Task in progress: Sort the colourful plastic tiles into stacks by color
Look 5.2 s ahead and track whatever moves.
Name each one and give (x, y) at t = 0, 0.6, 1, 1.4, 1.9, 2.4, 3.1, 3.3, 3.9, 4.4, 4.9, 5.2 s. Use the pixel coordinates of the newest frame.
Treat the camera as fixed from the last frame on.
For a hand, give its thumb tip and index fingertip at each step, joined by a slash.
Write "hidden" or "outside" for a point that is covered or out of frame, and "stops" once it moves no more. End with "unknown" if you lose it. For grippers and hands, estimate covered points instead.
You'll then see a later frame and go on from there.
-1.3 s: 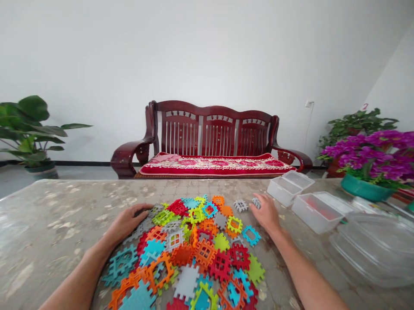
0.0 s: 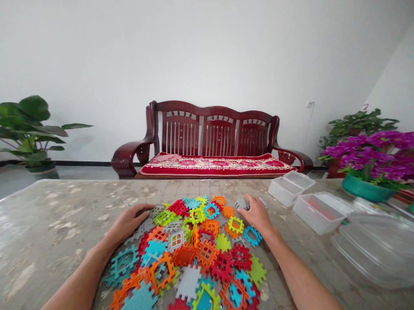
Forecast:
grey plastic tile: (221, 220) (221, 220) (221, 220) (221, 220) (224, 219) (224, 218) (233, 208) (238, 206) (230, 208) (237, 201) (242, 201) (242, 200)
right hand: (241, 208)/(246, 195) (244, 208)/(246, 197) (242, 206)/(246, 195) (227, 223)/(222, 215) (224, 223)/(221, 216) (226, 222)/(222, 214) (246, 209)/(236, 202) (237, 209)/(235, 200) (226, 214)/(230, 206) (236, 206)/(237, 191) (242, 205)/(247, 191) (242, 206)/(250, 192)

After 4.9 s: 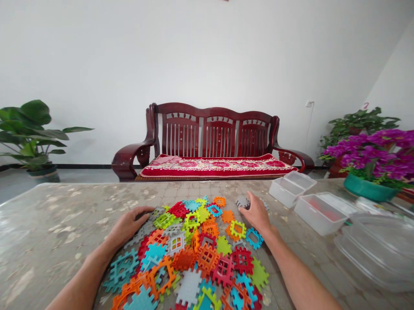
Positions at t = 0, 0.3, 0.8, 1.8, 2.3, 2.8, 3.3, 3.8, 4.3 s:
grey lattice tile: (173, 229) (173, 229) (173, 229) (173, 229) (173, 229) (181, 230) (219, 208) (228, 209) (233, 210)
right hand: (243, 207)/(247, 192) (243, 207)/(250, 193) (240, 206)/(239, 194) (199, 226)/(193, 224) (174, 235)/(173, 218) (177, 237)/(175, 228) (228, 210)/(216, 202) (228, 217)/(225, 200) (242, 204)/(237, 192)

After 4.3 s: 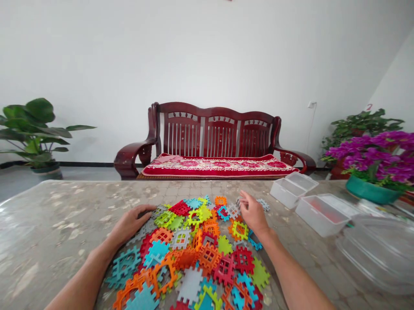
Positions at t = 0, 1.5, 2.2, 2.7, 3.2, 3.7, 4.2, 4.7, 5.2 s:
grey lattice tile: (234, 210) (243, 200) stops
right hand: (243, 204)/(238, 192) (242, 204)/(248, 192) (242, 206)/(250, 193) (241, 214)/(235, 206) (232, 214)/(227, 205) (223, 222)/(219, 211) (208, 245)/(202, 224) (216, 223)/(208, 214) (220, 222)/(211, 212)

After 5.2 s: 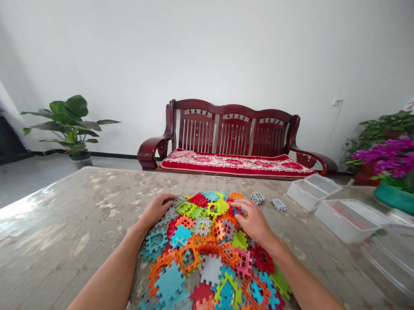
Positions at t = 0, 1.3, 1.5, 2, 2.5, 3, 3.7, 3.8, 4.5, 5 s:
grey toothed tile: (228, 228) (250, 204) (258, 198) stops
grey window tile: (202, 226) (202, 226) (202, 226) (202, 226) (202, 226) (202, 226) (202, 226) (203, 226) (237, 205) (239, 204)
right hand: (239, 215)/(229, 206) (252, 212)/(246, 198) (260, 203)/(258, 193) (261, 198)/(264, 189) (256, 203)/(269, 189) (258, 203)/(268, 188) (218, 222)/(203, 222) (214, 224)/(205, 226) (246, 206)/(240, 206) (236, 205)/(237, 199)

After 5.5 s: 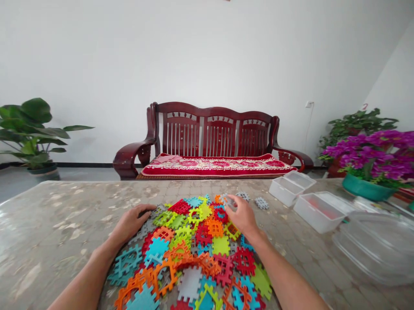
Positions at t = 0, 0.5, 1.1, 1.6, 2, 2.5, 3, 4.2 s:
grey window tile: (230, 204) (263, 201) (262, 202) (260, 205) stops
left hand: (151, 213)/(156, 209) (152, 213)/(156, 208) (152, 213)/(156, 208) (152, 213)/(157, 209) (153, 214)/(159, 210) (154, 214)/(160, 210) (160, 217)/(162, 202) (149, 209)/(154, 208)
right hand: (228, 206)/(228, 196) (266, 204)/(270, 195) (261, 205)/(267, 197) (253, 203)/(252, 197) (208, 242)/(203, 222) (207, 228)/(204, 217) (210, 239)/(200, 238) (196, 252)/(197, 239)

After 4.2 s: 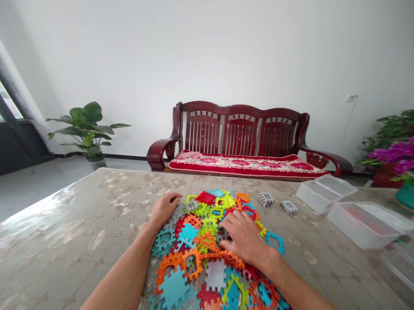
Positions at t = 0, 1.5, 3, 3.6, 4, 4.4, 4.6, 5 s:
grey window tile: (224, 234) hidden (232, 225) (241, 209) (238, 214) (237, 215) (241, 211) (291, 202)
right hand: (222, 242)/(222, 231) (227, 231)/(227, 235) (229, 227)/(233, 225) (247, 213)/(249, 213) (244, 223)/(238, 204) (243, 224)/(236, 206) (243, 218)/(239, 201) (289, 205)/(294, 197)

